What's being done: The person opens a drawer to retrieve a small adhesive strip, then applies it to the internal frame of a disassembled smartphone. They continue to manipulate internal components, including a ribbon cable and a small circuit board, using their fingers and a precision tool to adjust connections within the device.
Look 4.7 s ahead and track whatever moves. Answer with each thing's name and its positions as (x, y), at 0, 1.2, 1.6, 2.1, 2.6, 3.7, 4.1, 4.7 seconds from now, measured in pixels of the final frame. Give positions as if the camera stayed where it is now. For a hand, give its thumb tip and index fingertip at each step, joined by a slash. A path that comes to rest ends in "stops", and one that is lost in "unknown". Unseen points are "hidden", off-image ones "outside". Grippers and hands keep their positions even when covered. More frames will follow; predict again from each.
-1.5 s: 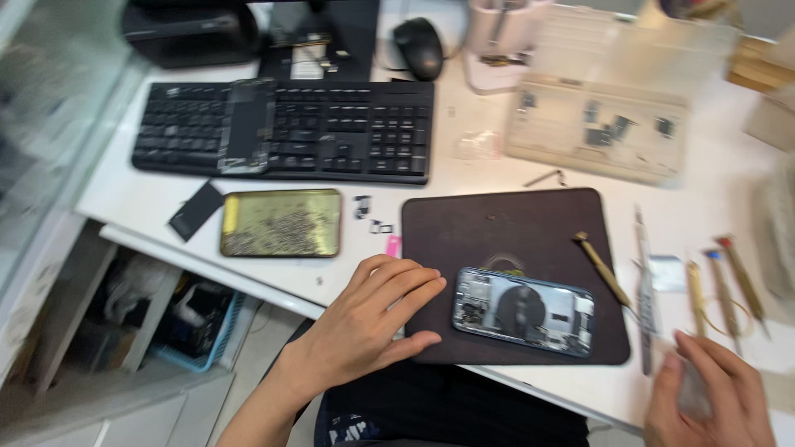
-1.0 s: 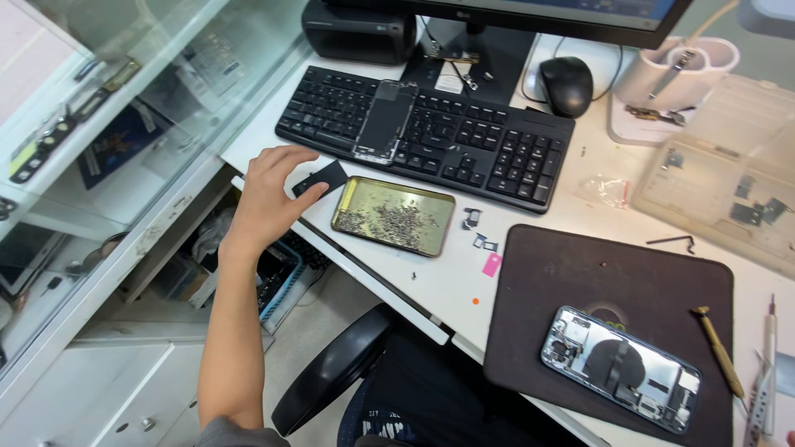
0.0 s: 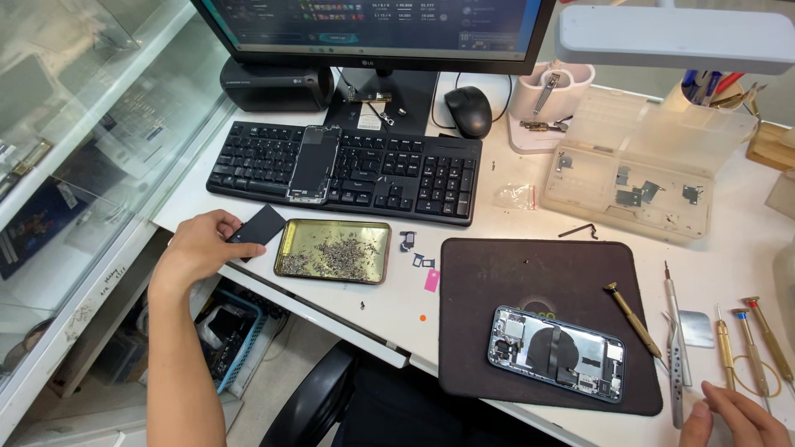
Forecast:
flat black phone battery: (257, 231) hidden hidden (301, 234) stops
phone logic board: (371, 99) hidden hidden (402, 147) (567, 359) (561, 370) stops
left hand: (260, 254)/(238, 233) (360, 106)/(370, 91) (372, 121)/(365, 106) (389, 154)/(385, 139) (533, 364)/(542, 340) (532, 376)/(536, 356) stops
right hand: (698, 402)/(708, 386) (694, 406)/(701, 389) (722, 429)/(727, 410) (711, 413)/(721, 393) (709, 412)/(718, 397) (701, 422)/(707, 401) (696, 420)/(706, 396) (589, 391)/(584, 367)

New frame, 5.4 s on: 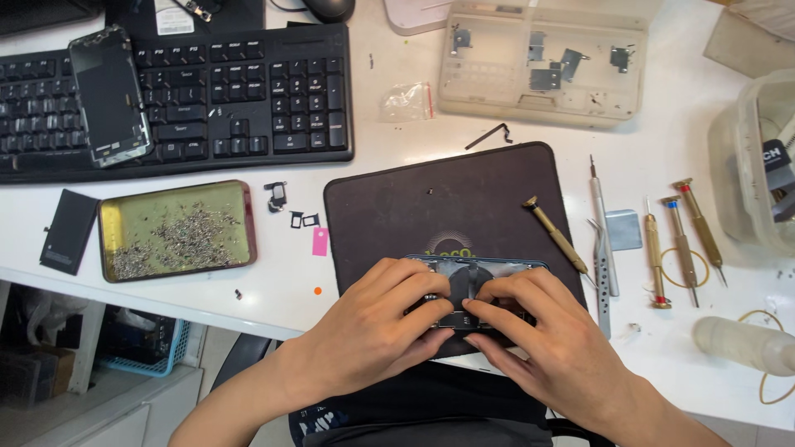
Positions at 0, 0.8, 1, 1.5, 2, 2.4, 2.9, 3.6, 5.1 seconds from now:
open blue smartphone housing: (472, 293) (472, 298) (474, 301) (478, 303) (477, 306) (478, 305) (481, 306) (480, 309) (486, 297)
phone logic board: (462, 319) (460, 322) (473, 328) (475, 337) (473, 343) (473, 340) (472, 341) (467, 344) (517, 302)
left hand: (448, 341)/(447, 312) (432, 358)/(429, 306) (428, 357)/(425, 308) (432, 361)/(434, 321) (432, 346)/(431, 320) (424, 350)/(415, 320) (418, 351)/(417, 319) (415, 332)/(419, 319) (431, 289)/(452, 274)
right hand: (471, 344)/(468, 309) (480, 336)/(483, 311) (495, 339)/(499, 317) (497, 361)/(493, 332) (499, 363)/(491, 333) (499, 357)/(493, 329) (497, 359)/(491, 331) (492, 360)/(485, 328) (542, 323)/(539, 294)

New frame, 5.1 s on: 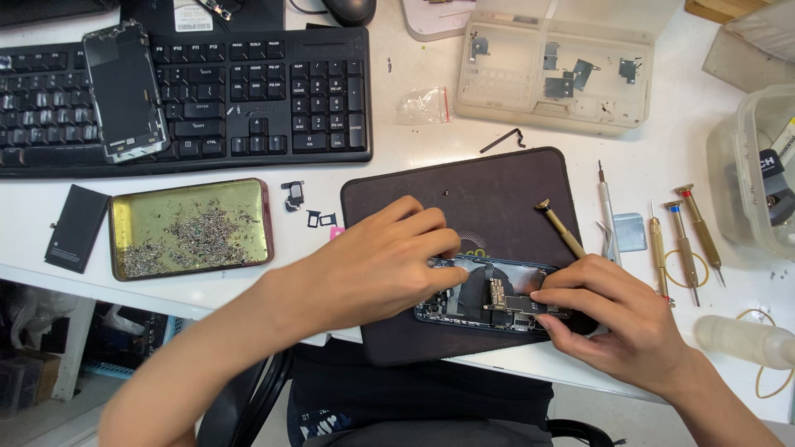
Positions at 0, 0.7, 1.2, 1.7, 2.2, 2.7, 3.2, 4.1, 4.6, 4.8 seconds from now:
left hand: (435, 288)/(457, 273) (456, 271)/(456, 267) (463, 276)/(455, 269) (450, 281)/(448, 280) (440, 295)/(447, 288) (447, 288)/(456, 280) (433, 296)/(447, 262) (433, 351)/(438, 249) stops
right hand: (541, 322)/(539, 293) (541, 319)/(542, 294) (541, 318)/(540, 292) (538, 317)/(539, 293) (536, 316)/(537, 291) (536, 316)/(537, 292) (536, 316)/(537, 292) (457, 324)/(448, 296) (467, 306)/(455, 289) (457, 313)/(450, 292)

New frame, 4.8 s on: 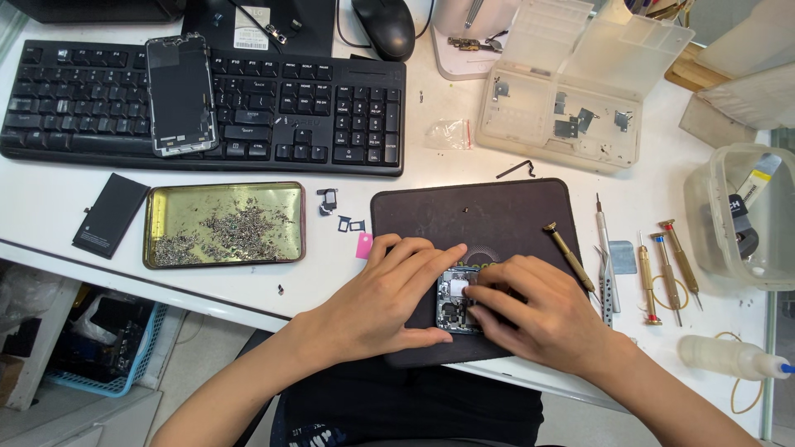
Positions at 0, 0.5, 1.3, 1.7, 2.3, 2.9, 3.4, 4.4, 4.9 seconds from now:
left hand: (447, 345)/(459, 249) (444, 345)/(456, 245) (445, 346)/(452, 242) (446, 346)/(453, 241) (447, 348)/(454, 243) (443, 348)/(452, 243) (445, 347)/(451, 241) (445, 346)/(452, 235) (442, 344)/(451, 233)
right hand: (473, 313)/(470, 291) (459, 308)/(457, 288) (456, 313)/(446, 289) (458, 317)/(456, 287) (478, 315)/(474, 294) (453, 310)/(455, 293) (456, 313)/(451, 294) (471, 298)/(480, 284) (451, 298)/(472, 295)

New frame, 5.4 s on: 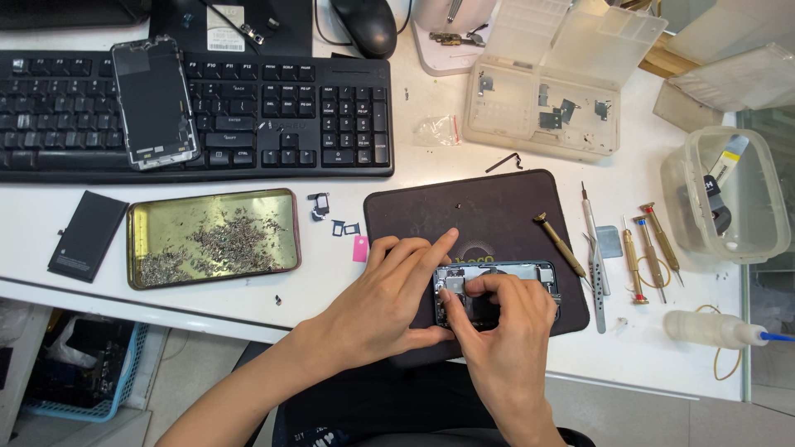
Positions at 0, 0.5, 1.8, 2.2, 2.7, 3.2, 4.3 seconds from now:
right hand: (442, 299)/(468, 290) (447, 297)/(462, 279) (449, 292)/(470, 265) (449, 290)/(473, 252) (445, 295)/(471, 254) (448, 294)/(471, 254) (454, 323)/(449, 294)

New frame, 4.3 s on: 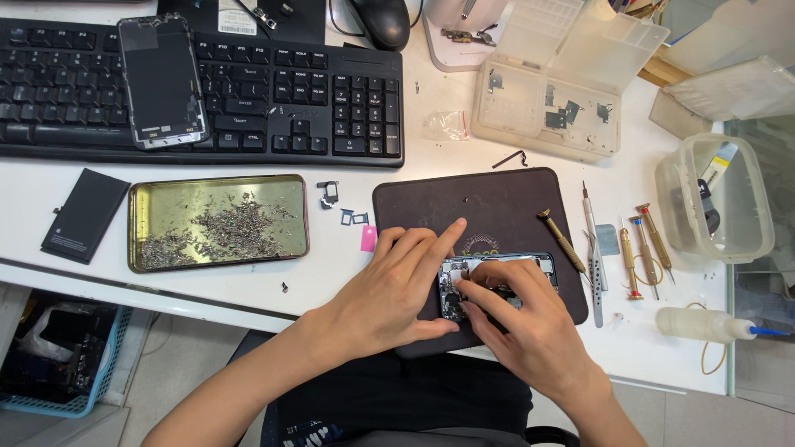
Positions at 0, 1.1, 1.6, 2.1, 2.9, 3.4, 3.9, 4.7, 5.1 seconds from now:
left hand: (451, 334)/(458, 222) (452, 336)/(455, 223) (452, 336)/(456, 223) (453, 336)/(458, 225) (454, 340)/(458, 223) (450, 345)/(454, 224) (470, 332)/(456, 225) (461, 344)/(445, 223) (461, 346)/(440, 223)
right hand: (464, 309)/(461, 280) (464, 304)/(461, 285) (465, 304)/(453, 284) (473, 304)/(455, 280) (483, 301)/(480, 273) (441, 300)/(463, 283) (457, 300)/(480, 286) (466, 295)/(477, 289) (484, 291)/(488, 284)

